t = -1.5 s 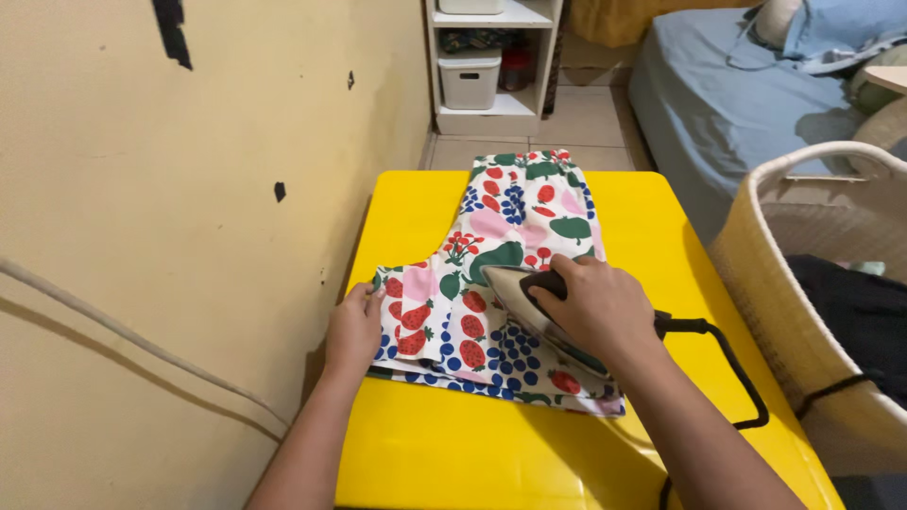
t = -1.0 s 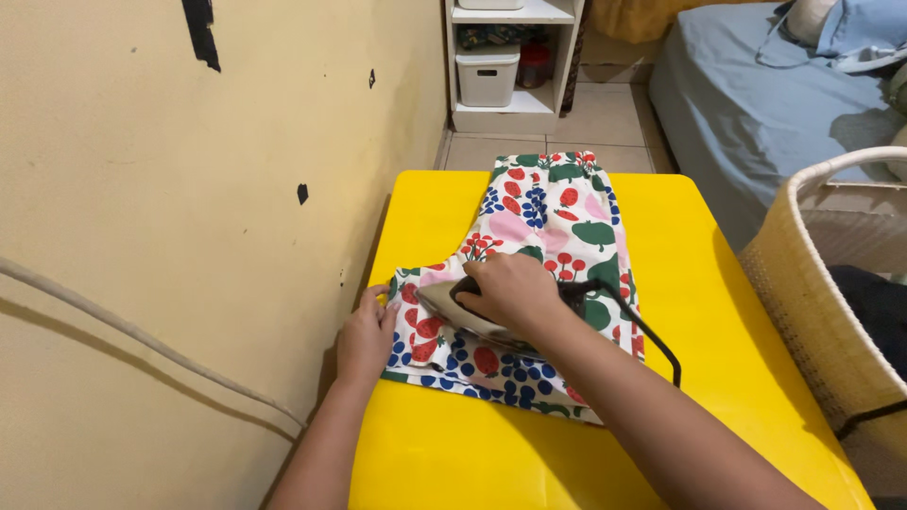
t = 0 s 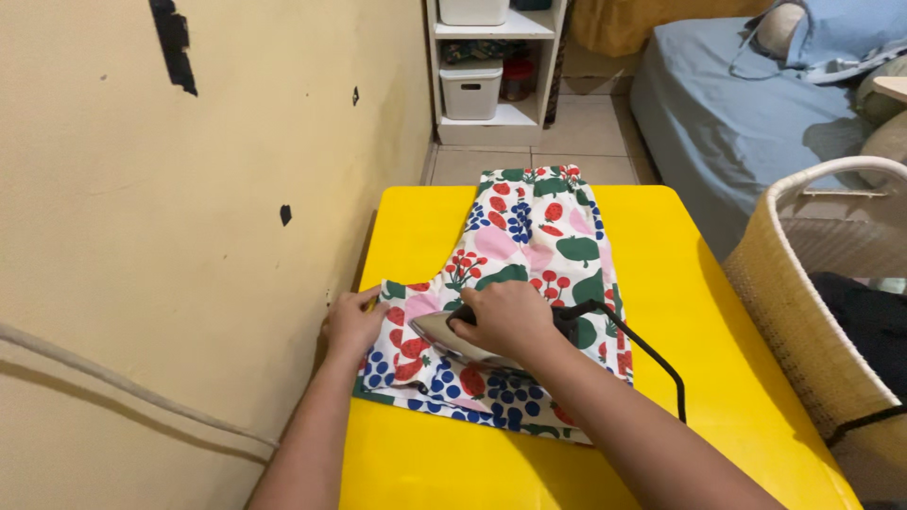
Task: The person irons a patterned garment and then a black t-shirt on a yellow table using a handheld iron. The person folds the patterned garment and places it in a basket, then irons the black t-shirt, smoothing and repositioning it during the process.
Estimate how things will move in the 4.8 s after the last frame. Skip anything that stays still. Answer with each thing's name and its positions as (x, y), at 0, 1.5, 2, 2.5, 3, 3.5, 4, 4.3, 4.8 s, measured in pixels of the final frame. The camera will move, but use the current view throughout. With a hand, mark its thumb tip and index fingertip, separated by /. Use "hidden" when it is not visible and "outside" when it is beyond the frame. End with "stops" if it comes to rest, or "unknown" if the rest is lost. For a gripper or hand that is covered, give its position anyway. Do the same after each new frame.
black and silver iron: (493, 336) (505, 346) (490, 336) (465, 326) (471, 324) (470, 326) (465, 324) (465, 323) (457, 330)
left hand: (387, 306)/(377, 292) (368, 334)/(361, 342) (373, 338)/(365, 349) (372, 335)/(364, 346) (384, 292)/(373, 294) (382, 290)/(375, 291) (374, 288)/(369, 288) stops
right hand: (454, 323)/(476, 304) (461, 348)/(490, 328) (443, 317)/(477, 312) (423, 327)/(451, 309) (427, 304)/(453, 296) (427, 305)/(453, 297) (421, 316)/(451, 303) (422, 310)/(450, 298) (423, 345)/(447, 320)

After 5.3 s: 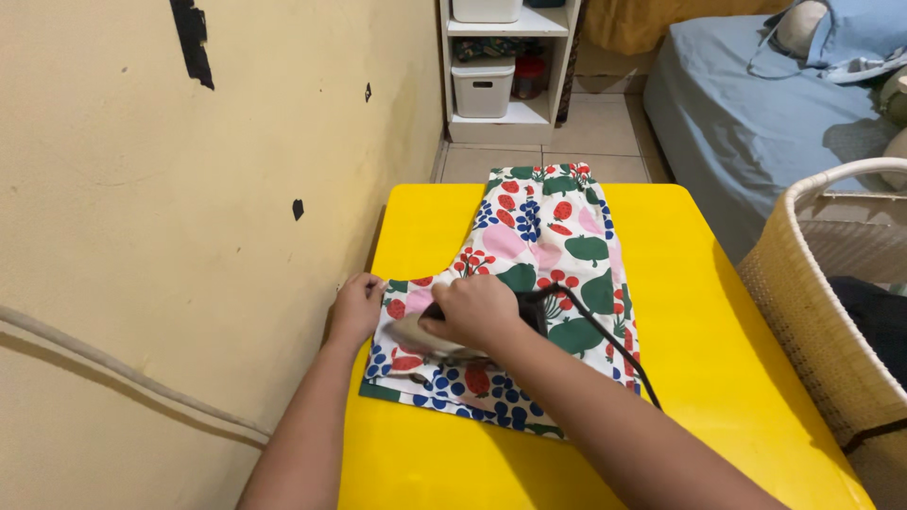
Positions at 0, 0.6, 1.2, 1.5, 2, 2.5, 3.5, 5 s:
black and silver iron: (471, 324) (464, 327) (462, 320) (457, 337) (465, 325) stops
left hand: (383, 286)/(377, 287) (401, 380)/(400, 356) (403, 387)/(408, 377) (406, 392)/(405, 383) (377, 306)/(374, 310) (383, 283)/(377, 288) (378, 285)/(372, 289) (379, 303)/(372, 306)
right hand: (424, 326)/(457, 306) (419, 322)/(449, 303) (413, 306)/(444, 294) (413, 332)/(445, 317) (417, 315)/(447, 304) (420, 312)/(445, 305) (424, 318)/(456, 303) (425, 318)/(457, 302)

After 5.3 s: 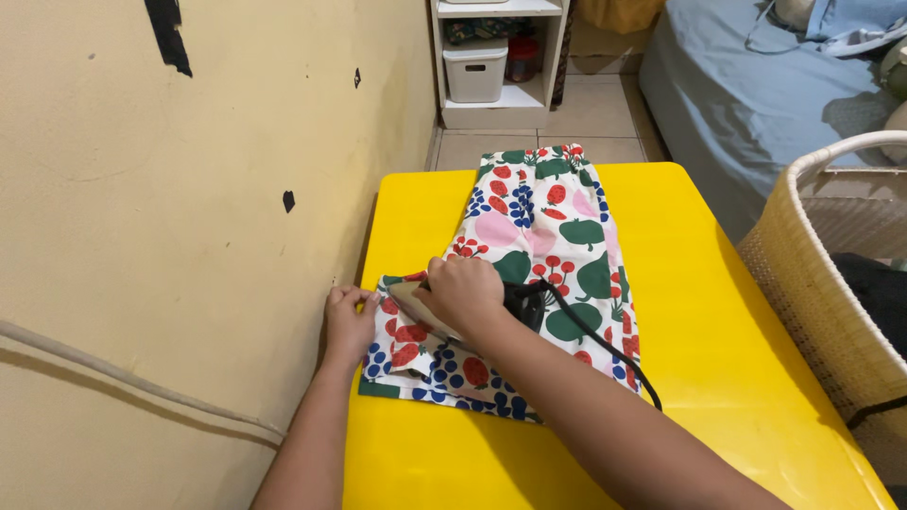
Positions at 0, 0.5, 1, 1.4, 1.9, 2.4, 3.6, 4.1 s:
black and silver iron: (465, 307) (458, 306) (455, 307) (456, 311) (463, 318) (500, 326) (459, 305) (461, 313)
left hand: (377, 296)/(371, 299) (379, 302)/(372, 307) (380, 320)/(369, 327) (370, 317)/(365, 325) (369, 316)/(364, 320) (406, 354)/(402, 342) (419, 387)/(427, 378) (404, 362)/(405, 359)
right hand: (416, 295)/(446, 285) (409, 296)/(438, 282) (410, 308)/(440, 290) (409, 306)/(441, 290) (422, 327)/(451, 303) (450, 315)/(484, 307) (413, 300)/(441, 287) (417, 311)/(440, 291)

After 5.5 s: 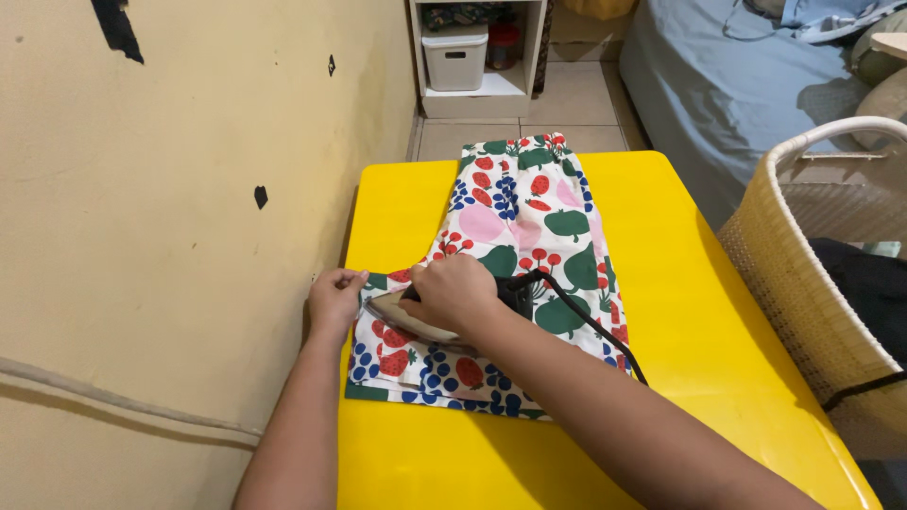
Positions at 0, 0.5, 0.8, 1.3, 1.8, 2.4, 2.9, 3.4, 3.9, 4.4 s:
black and silver iron: (451, 309) (444, 315) (455, 320) (488, 334) (531, 370) (545, 337) (541, 338) (535, 343) (535, 346) (569, 337)
left hand: (364, 275)/(357, 281) (365, 276)/(357, 281) (366, 276)/(357, 280) (366, 277)/(355, 272) (439, 323)/(441, 291) stops
right hand: (404, 307)/(435, 292) (406, 323)/(435, 301) (415, 326)/(443, 304) (450, 347)/(472, 319) (492, 387)/(512, 349) (499, 321)/(531, 309) (492, 312)/(527, 310) (484, 317)/(520, 317) (486, 320)/(520, 323) (518, 316)/(554, 306)

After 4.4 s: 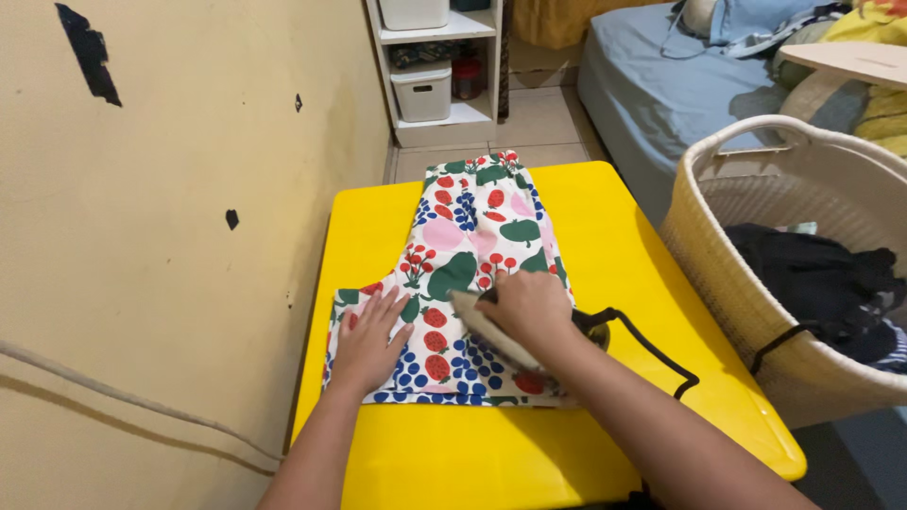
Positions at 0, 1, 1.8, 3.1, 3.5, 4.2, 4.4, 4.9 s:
black and silver iron: (529, 327) (615, 350) (662, 319) stops
fruit-patterned shorts: (468, 283) (468, 283) (466, 290) (482, 354) (484, 350) (497, 349) stops
left hand: (410, 328)/(406, 296) (410, 333)/(409, 312) (408, 280)/(391, 277) (459, 308)/(440, 274) (471, 309)/(458, 279) (511, 331)/(503, 297) (516, 343)/(512, 306) (561, 313)/(563, 305)
right hand: (479, 311)/(513, 299) (567, 310)/(605, 314) (575, 293)/(582, 269) (476, 292)/(489, 287) (485, 267)/(499, 276) (508, 257)/(511, 257) (518, 275)/(518, 270) (626, 313)/(627, 297)

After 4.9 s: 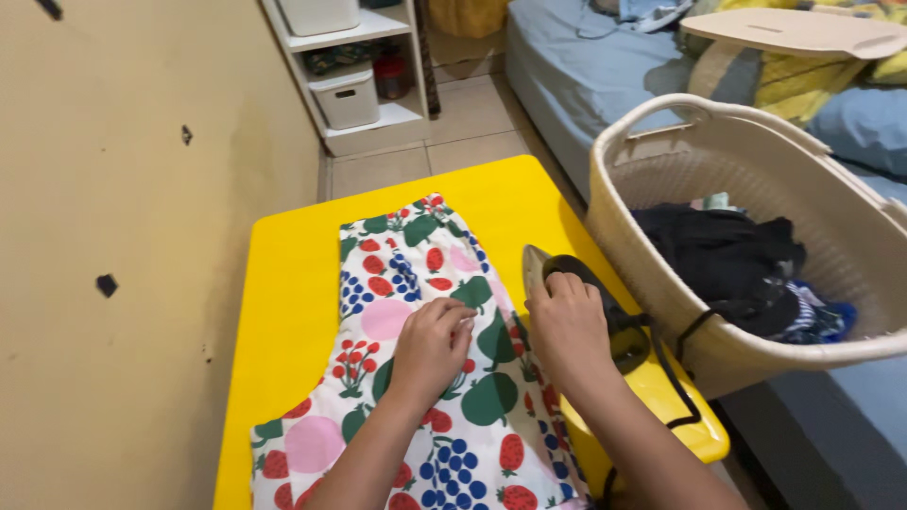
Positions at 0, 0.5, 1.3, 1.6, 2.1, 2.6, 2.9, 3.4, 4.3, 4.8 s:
black and silver iron: (581, 312) (570, 305) (458, 280) (469, 302) (451, 278) (467, 278) (485, 295) (490, 268) (416, 285) (421, 286)
left hand: (470, 323)/(472, 314) (559, 312)/(578, 279) (398, 301)/(381, 271) (398, 301)/(380, 270) (396, 301)/(382, 268) (401, 301)/(383, 269) (400, 299)/(382, 267) (401, 302)/(384, 271) (346, 317)/(330, 318) (342, 317)/(334, 324)
right hand: (535, 314)/(536, 296) (556, 274)/(559, 261) (419, 248)/(428, 248) (426, 268)/(437, 264) (426, 247)/(430, 246) (445, 247)/(445, 240) (457, 261)/(458, 253) (462, 233)/(467, 232) (360, 274)/(391, 260) (366, 273)/(398, 259)

